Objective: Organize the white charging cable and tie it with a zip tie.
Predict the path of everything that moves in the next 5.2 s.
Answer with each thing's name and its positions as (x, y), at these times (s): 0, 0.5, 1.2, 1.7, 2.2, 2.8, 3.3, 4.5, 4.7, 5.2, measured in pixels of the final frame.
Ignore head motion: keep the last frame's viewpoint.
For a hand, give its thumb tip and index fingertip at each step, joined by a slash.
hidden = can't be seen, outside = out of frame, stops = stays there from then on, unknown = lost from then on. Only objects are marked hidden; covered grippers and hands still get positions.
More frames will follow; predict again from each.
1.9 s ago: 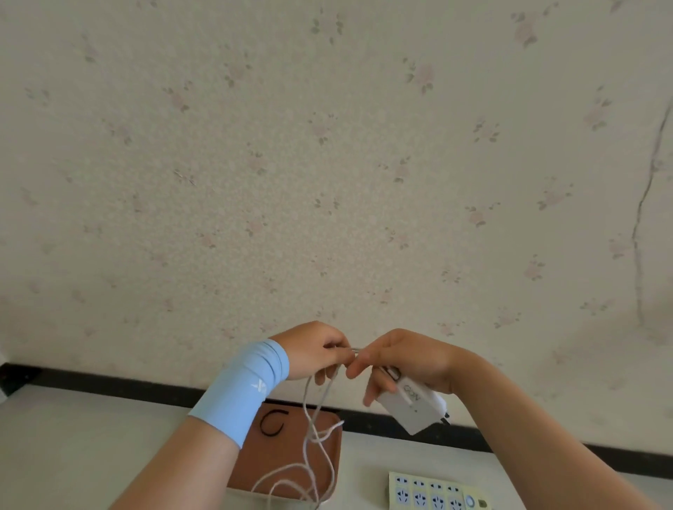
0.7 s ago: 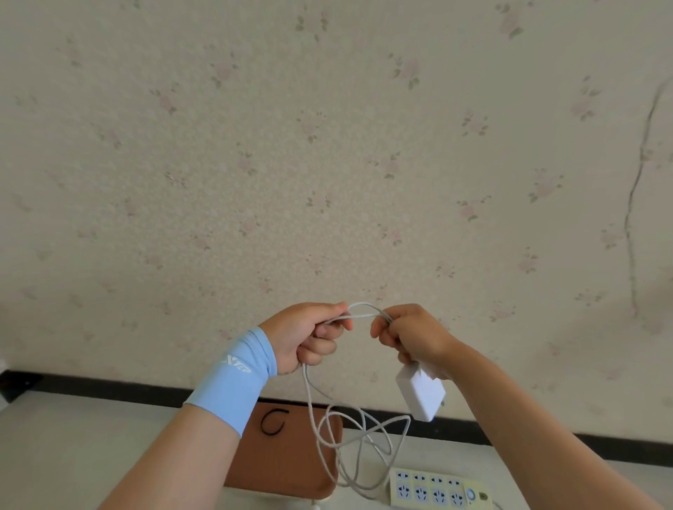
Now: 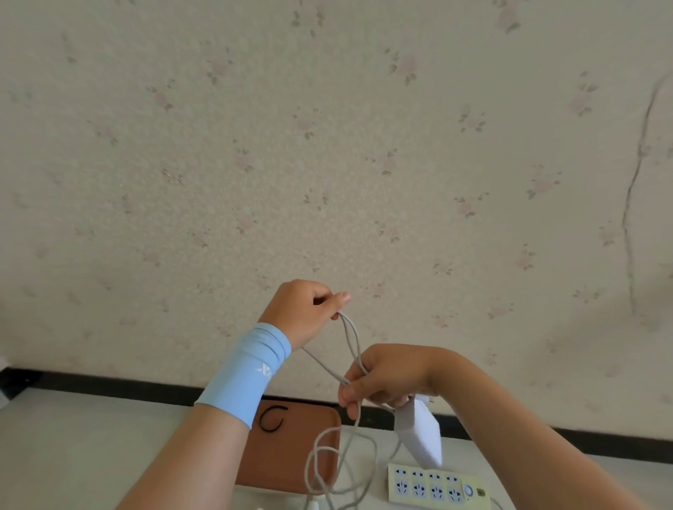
white charging cable with adapter: (363, 405) (382, 347) (373, 357) (364, 353) (358, 372) (334, 368) (343, 356) (366, 334) (362, 336) (373, 342)
left hand: (347, 292)/(334, 319) (378, 329)/(388, 348) (338, 297)/(341, 308) (325, 280)/(335, 296) (292, 269)/(305, 275) (276, 282)/(289, 284) (307, 277)/(330, 293) (305, 355)/(280, 375) (307, 322)/(322, 310) (354, 343)/(353, 356)
right hand: (340, 396)/(346, 410) (365, 317)/(356, 325) (344, 329)/(340, 337) (360, 361)/(345, 343) (335, 385)/(337, 403) (299, 384)/(310, 389) (337, 340)/(332, 355) (378, 315)/(373, 318) (369, 320)/(361, 324) (376, 301)/(368, 307)

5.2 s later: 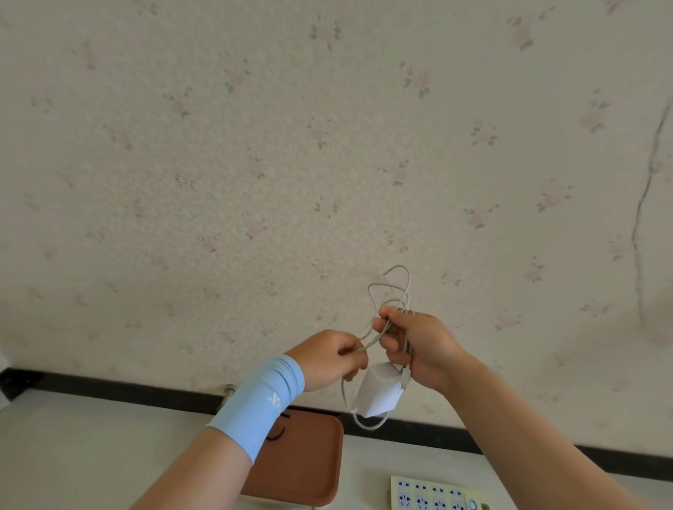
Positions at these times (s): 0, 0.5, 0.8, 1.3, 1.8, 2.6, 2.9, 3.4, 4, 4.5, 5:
white charging cable with adapter: (383, 352) (362, 355) (345, 359) (365, 344) (374, 348) (376, 357) (357, 364) (362, 397) (364, 384) (357, 367) (363, 357)
left hand: (364, 353)/(363, 367) (325, 298)/(328, 301) (283, 285)/(290, 286) (329, 308)/(325, 311) (381, 351)/(381, 373) (349, 328)/(342, 358) (329, 278)/(328, 281) (365, 387)/(377, 347) (354, 362)/(338, 368) (338, 320)/(334, 330) (347, 338)/(335, 341)
right hand: (386, 311)/(378, 316) (326, 381)/(343, 386) (342, 383)/(345, 404) (368, 320)/(361, 328) (379, 309)/(367, 317) (366, 331)/(360, 348) (361, 346)/(354, 362) (363, 363)/(364, 377) (370, 334)/(360, 353) (353, 326)/(366, 344) (365, 364)/(376, 373)

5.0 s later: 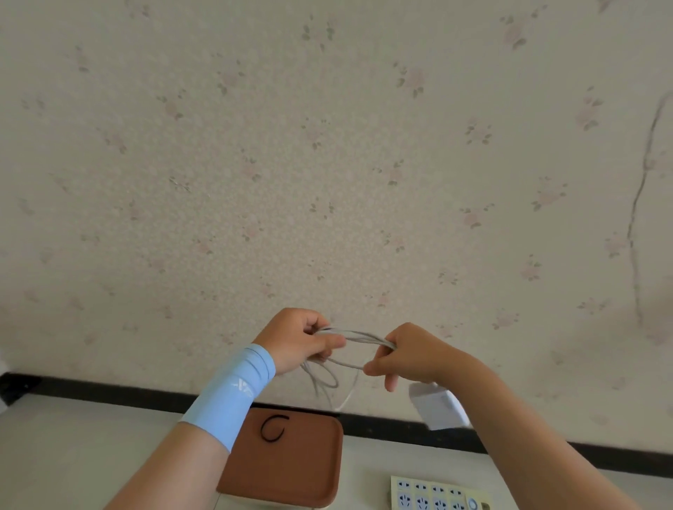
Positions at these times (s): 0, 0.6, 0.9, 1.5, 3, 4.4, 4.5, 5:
white charging cable with adapter: (360, 358) (372, 384) (366, 386) (363, 394) (410, 326) (360, 354) (361, 364) (358, 368)
left hand: (343, 339)/(332, 342) (356, 327)/(351, 344) (359, 313)/(358, 313) (378, 337)/(381, 341) (302, 288)/(284, 301) (322, 321)/(334, 323) (323, 320)/(332, 315) (327, 315)/(333, 316)
right hand: (362, 365)/(373, 374) (351, 358)/(362, 368) (333, 349)/(329, 367) (325, 367)/(332, 366) (405, 294)/(396, 302) (351, 316)/(345, 338) (331, 345)/(334, 369) (322, 389)/(329, 410)

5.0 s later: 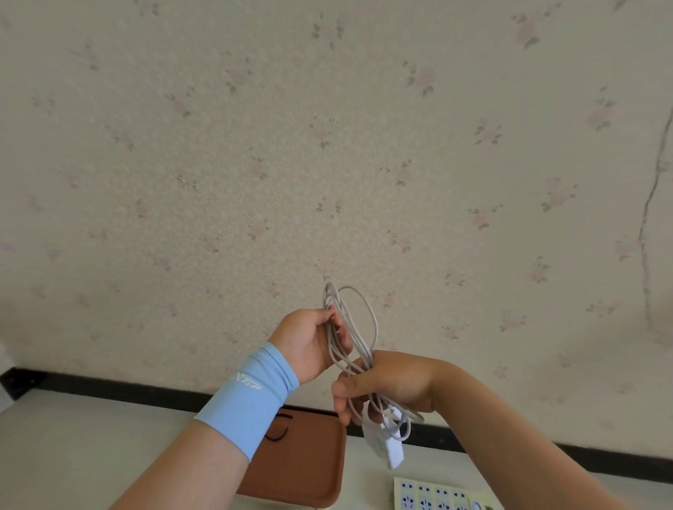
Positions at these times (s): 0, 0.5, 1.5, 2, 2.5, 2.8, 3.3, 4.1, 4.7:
white charging cable with adapter: (365, 368) (369, 388) (369, 365) (356, 344) (355, 341) (354, 341) (365, 348) (341, 377) (360, 352)
left hand: (333, 315)/(340, 316) (314, 314)/(356, 283) (361, 334)/(349, 360) (351, 296)/(334, 325) (334, 296)/(341, 308) (337, 307)/(348, 314) (361, 313)/(374, 315) (334, 274)/(334, 301) (354, 293)/(356, 300)
right hand: (329, 389)/(336, 410) (345, 416)/(358, 427) (358, 379)/(351, 368) (347, 359)/(348, 353) (345, 331)/(346, 345) (353, 332)/(363, 351) (338, 362)/(340, 364) (315, 400)/(320, 407) (333, 371)/(350, 369)

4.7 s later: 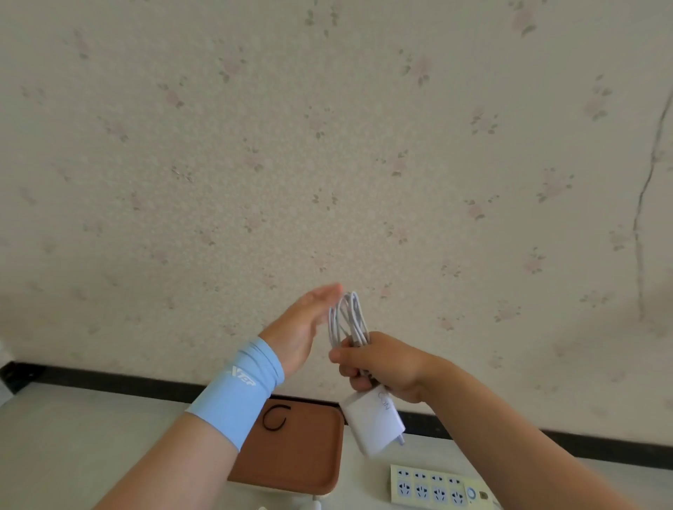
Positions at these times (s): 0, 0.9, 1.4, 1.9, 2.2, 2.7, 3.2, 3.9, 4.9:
white charging cable with adapter: (355, 342) (327, 317) (320, 347) (302, 360) (285, 363) (230, 387) (224, 410) (253, 360) (330, 337)
black cable tie: (273, 416) (273, 416) (273, 416) (273, 416) (273, 416) (273, 416) (273, 416) (304, 334) (340, 321)
left hand: (349, 283)/(352, 291) (335, 293)/(341, 291) (353, 331)/(350, 339) (327, 371)/(317, 369) (306, 374)/(297, 376) (246, 373)/(245, 387) (240, 401)/(235, 410) (270, 349)/(263, 361) (333, 301)/(352, 328)
right hand: (330, 361)/(346, 359) (324, 353)/(328, 333) (363, 296)/(351, 287) (306, 316)/(313, 329) (280, 321)/(294, 333) (281, 387)/(270, 390) (280, 442)/(276, 431) (296, 319)/(292, 319) (331, 314)/(338, 326)

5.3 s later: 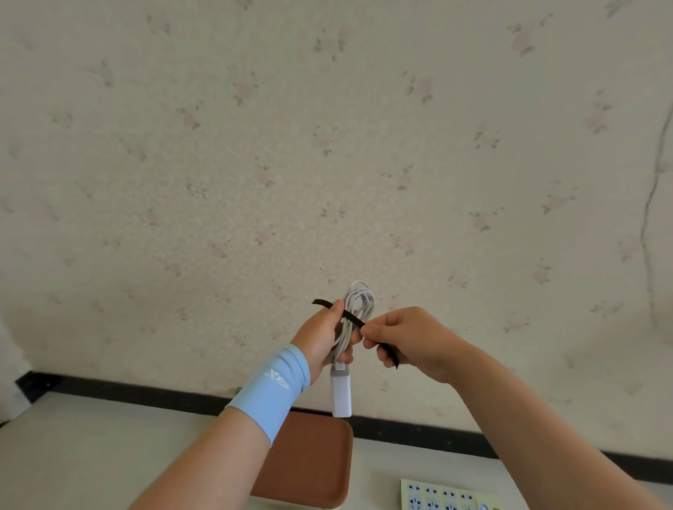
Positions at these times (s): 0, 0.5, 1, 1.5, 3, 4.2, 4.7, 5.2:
white charging cable with adapter: (350, 329) (357, 342) (359, 348) (356, 359) (339, 354) (354, 352) (354, 358) (361, 362)
black cable tie: (360, 323) (356, 331) (356, 332) (360, 340) (340, 337) (354, 328) (361, 348) (366, 350)
left hand: (342, 302)/(359, 326) (358, 315)/(375, 343) (364, 323)/(356, 348) (368, 330)/(347, 352) (334, 318)/(335, 344) (355, 327)/(357, 332) (362, 339)/(362, 327) (365, 348)/(370, 343)
right hand: (363, 331)/(359, 342) (371, 341)/(371, 339) (393, 336)/(366, 334) (363, 342)/(366, 338) (352, 341)/(343, 344) (365, 354)/(376, 332) (367, 358)/(375, 334) (362, 349)/(370, 332)

